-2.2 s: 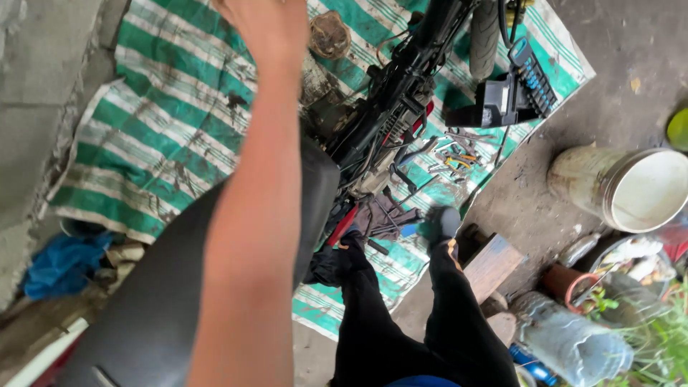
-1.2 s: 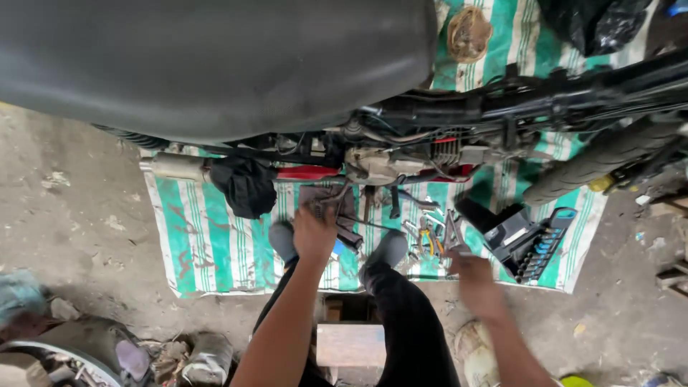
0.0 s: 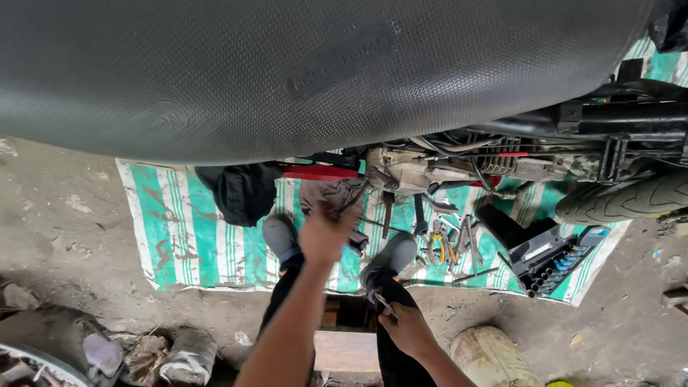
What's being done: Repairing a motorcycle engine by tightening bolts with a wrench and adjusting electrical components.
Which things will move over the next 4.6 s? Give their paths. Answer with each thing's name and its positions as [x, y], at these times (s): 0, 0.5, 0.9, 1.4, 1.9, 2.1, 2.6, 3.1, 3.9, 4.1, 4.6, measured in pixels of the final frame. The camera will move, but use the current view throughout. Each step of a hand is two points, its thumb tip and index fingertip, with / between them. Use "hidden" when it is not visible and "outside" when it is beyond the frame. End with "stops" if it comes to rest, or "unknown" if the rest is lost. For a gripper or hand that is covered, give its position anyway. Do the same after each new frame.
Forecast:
silver open-end wrench: [386, 306] [396, 305] [384, 310] [384, 307] [382, 307] [381, 307] [376, 301] [358, 265] [371, 258] [377, 257] [385, 246]
left hand: [351, 206]/[328, 215] [322, 195]/[312, 206] [315, 195]/[311, 211] [313, 194]/[311, 210] [312, 195]/[311, 210] [312, 194]/[310, 209] [314, 194]/[311, 207] [336, 224]/[329, 201] [359, 225]/[349, 217] [373, 186]/[373, 178] [374, 166]/[378, 155]
right hand: [381, 315]/[386, 317] [390, 319]/[396, 322] [378, 319]/[384, 322] [378, 318]/[385, 320] [375, 319]/[382, 321] [375, 318]/[382, 320] [372, 307]/[381, 312] [361, 274]/[368, 271] [371, 270]/[383, 264] [380, 269]/[388, 264] [383, 260]/[397, 255]

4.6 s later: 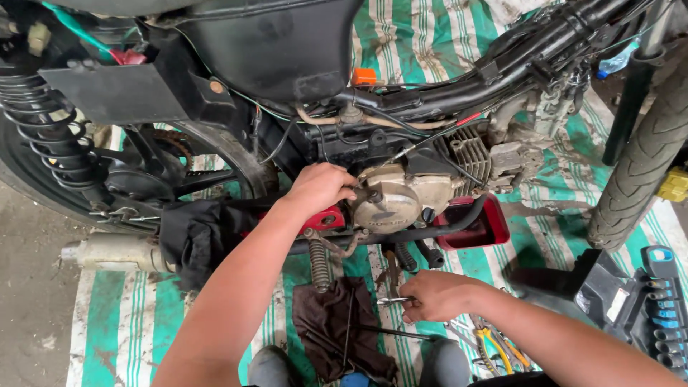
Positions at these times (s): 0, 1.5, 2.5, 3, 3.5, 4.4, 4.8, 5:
silver open-end wrench: [400, 300] [412, 301] [466, 207] [454, 173] [449, 169] [454, 170] stops
left hand: [353, 194]/[355, 187] [354, 194]/[351, 181] [314, 172]/[334, 169] [304, 165]/[321, 155] [311, 167]/[330, 152] [316, 168]/[340, 160] stops
right hand: [405, 320]/[421, 309] [419, 317]/[426, 312] [449, 221]/[455, 215] [454, 188]/[441, 163] [453, 181]/[448, 166] [451, 181]/[442, 174] stops

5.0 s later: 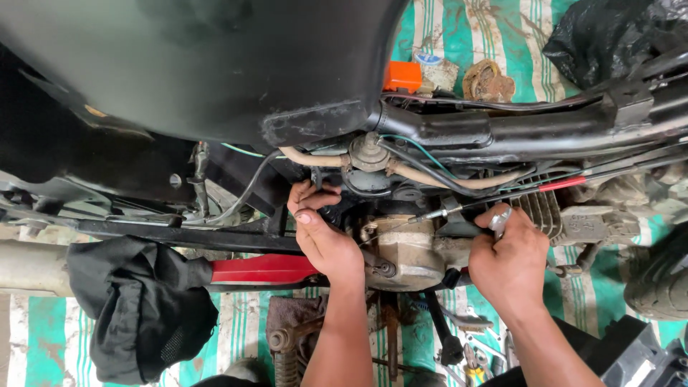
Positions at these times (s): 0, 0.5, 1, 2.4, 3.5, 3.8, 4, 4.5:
silver open-end wrench: [499, 225] [495, 224] [500, 212] outside hidden hidden hidden hidden
left hand: [298, 213]/[340, 205] [301, 208]/[341, 203] [303, 205]/[339, 200] [306, 208]/[341, 202] [313, 196]/[348, 198] [317, 194]/[353, 197] stops
right hand: [490, 237]/[480, 225] [487, 237]/[481, 225] [489, 229]/[476, 215] outside unknown

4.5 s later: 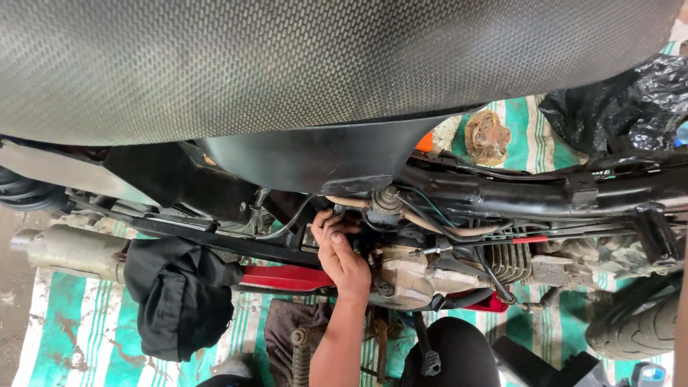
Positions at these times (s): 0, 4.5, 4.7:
left hand: [331, 234]/[359, 237] [351, 265]/[371, 270] [356, 271]/[373, 269]

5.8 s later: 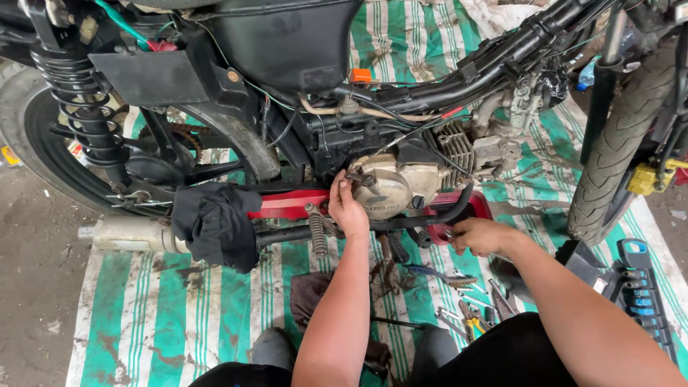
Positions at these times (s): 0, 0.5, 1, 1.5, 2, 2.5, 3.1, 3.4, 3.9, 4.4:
silver open-end wrench: [471, 241] [476, 247] [480, 249] [481, 249] [482, 250] [482, 250] [483, 250] [482, 249] [483, 248] [441, 173]
left hand: [343, 183]/[343, 171] [343, 184]/[342, 171] [342, 182]/[342, 169] [343, 182]/[341, 169] [344, 182]/[341, 169] [344, 183]/[342, 170] [344, 182]/[341, 170] [344, 181]/[342, 170] [368, 160]/[366, 154] [390, 146]/[388, 142]
right hand: [455, 246]/[453, 246] [451, 244]/[450, 241] [453, 242]/[452, 239] [452, 242]/[453, 240] [453, 243]/[453, 241] [453, 242]/[453, 239] [454, 243]/[454, 240] [454, 242]/[453, 240] [460, 246]/[458, 244] [447, 183]/[440, 176]

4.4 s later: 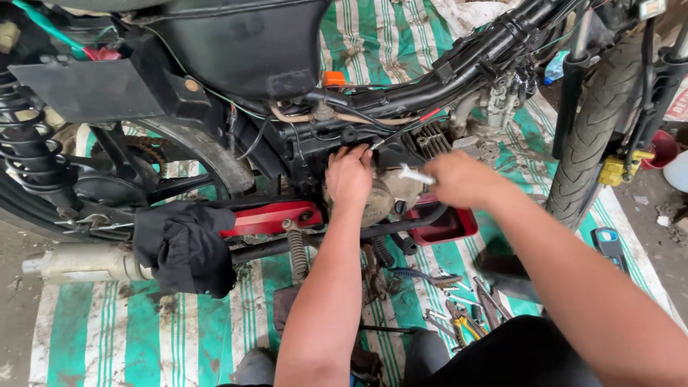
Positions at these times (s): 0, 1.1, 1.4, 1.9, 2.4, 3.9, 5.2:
silver open-end wrench: [424, 177] [370, 121] [370, 123] [375, 129] [379, 156] [377, 125] [371, 124]
right hand: [430, 188]/[422, 180] [359, 98]/[358, 105] [351, 103]/[346, 102] [367, 105]/[372, 115] [397, 162]/[396, 165] [368, 102]/[375, 109] [353, 100]/[347, 101]

